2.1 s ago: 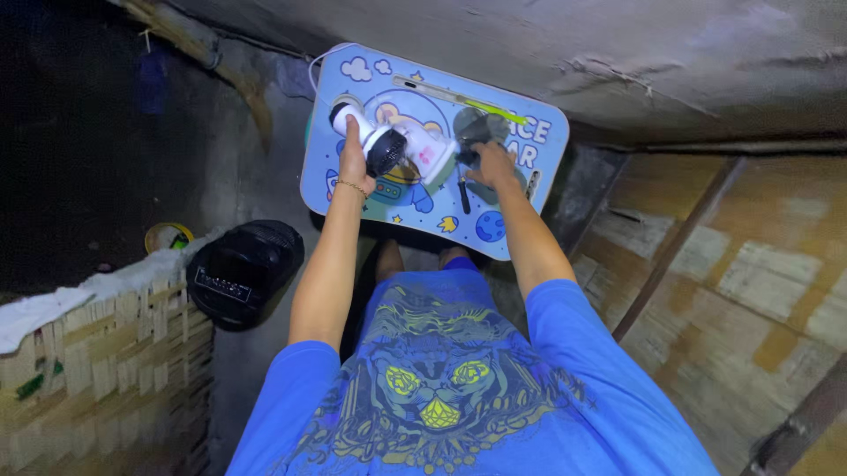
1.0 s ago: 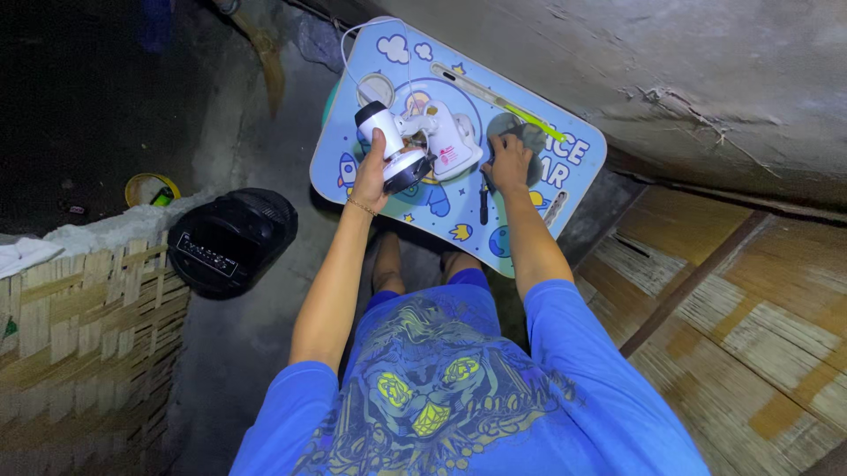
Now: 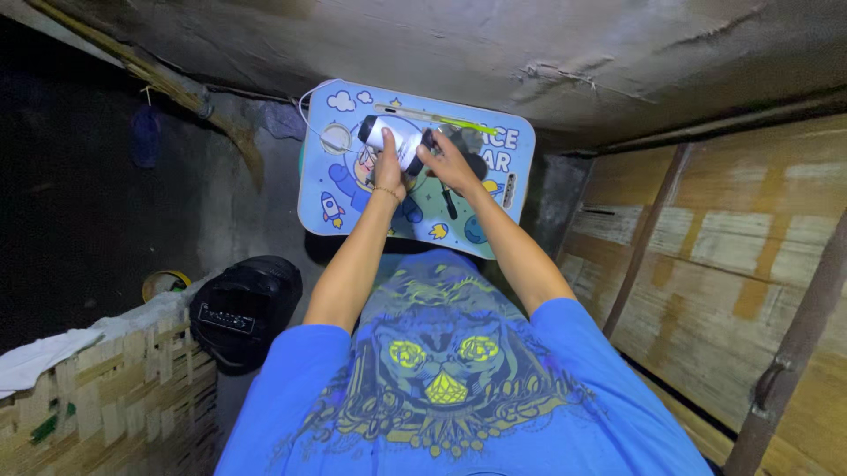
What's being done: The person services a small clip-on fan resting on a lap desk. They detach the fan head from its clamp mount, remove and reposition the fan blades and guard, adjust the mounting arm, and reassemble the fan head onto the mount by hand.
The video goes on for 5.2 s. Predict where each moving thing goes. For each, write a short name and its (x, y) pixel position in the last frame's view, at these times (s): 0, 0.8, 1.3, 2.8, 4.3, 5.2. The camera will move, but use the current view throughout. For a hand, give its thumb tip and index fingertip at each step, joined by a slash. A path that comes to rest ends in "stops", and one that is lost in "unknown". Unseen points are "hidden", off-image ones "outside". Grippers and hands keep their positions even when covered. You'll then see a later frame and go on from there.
white clip-on fan body: (397, 143) (406, 140) (399, 137) (399, 132) (400, 162) (394, 183)
left hand: (381, 116)/(411, 120) (402, 157)/(393, 99) (383, 82)/(404, 86) (388, 95)/(379, 70) (392, 100)/(389, 91) (368, 121)/(384, 119)
right hand: (411, 143)/(415, 122) (425, 107)/(413, 99) (476, 61)/(431, 79) (395, 137)/(397, 137) (440, 157)/(436, 159) (444, 215)/(441, 211)

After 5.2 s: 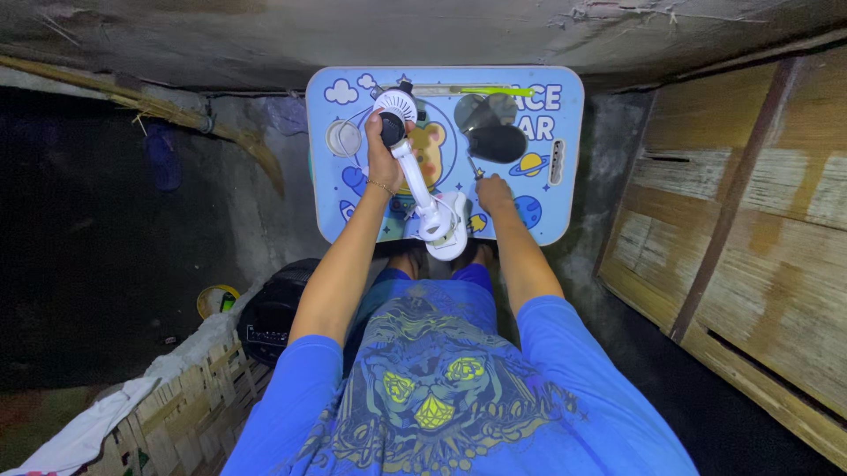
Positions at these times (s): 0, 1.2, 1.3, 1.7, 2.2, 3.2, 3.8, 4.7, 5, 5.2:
white clip-on fan body: (413, 172) (395, 164) (394, 164) (394, 154) (394, 159) (402, 167) stops
black-handled screwdriver: (480, 181) (468, 151) (459, 153) (448, 151) (443, 161) (434, 139) (442, 138) (431, 155) stops
left hand: (369, 104)/(388, 95) (323, 81)/(378, 84) (319, 70)/(380, 78) (312, 70)/(381, 74) (320, 81)/(387, 88) (344, 60)/(403, 83) (394, 78)/(424, 113) (369, 99)/(406, 110) stops
right hand: (477, 191)/(472, 186) (466, 161)/(462, 133) (461, 162)/(457, 124) (455, 155)/(452, 137) (444, 161)/(446, 142) (430, 139)/(437, 129) (439, 139)/(447, 133) (435, 157)/(435, 139) (431, 152)/(434, 143) (428, 148)/(427, 138)

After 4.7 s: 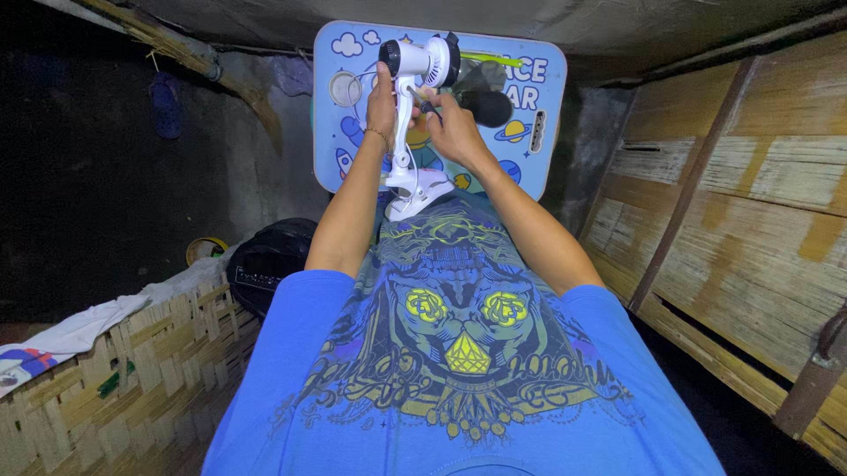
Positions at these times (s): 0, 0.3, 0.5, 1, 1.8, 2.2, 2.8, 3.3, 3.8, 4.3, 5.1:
black-handled screwdriver: (429, 108) (427, 107) (425, 106) (423, 102) (423, 102) (424, 101) (430, 98) (428, 96) (431, 93) stops
left hand: (379, 51)/(410, 68) (379, 50)/(411, 69) (378, 51)/(409, 65) (378, 52)/(408, 68) (378, 52)/(409, 66) (379, 52)/(410, 69) (378, 50)/(416, 76) (376, 53)/(414, 78) (382, 52)/(418, 80) (398, 57)/(416, 78) (404, 64)/(415, 71)
right hand: (432, 116)/(434, 101) (429, 110)/(433, 104) (426, 107)/(427, 100) (430, 101)/(427, 99) (426, 102)/(426, 99) (427, 109)/(426, 97) (436, 107)/(432, 95) (435, 106)/(429, 93) stops

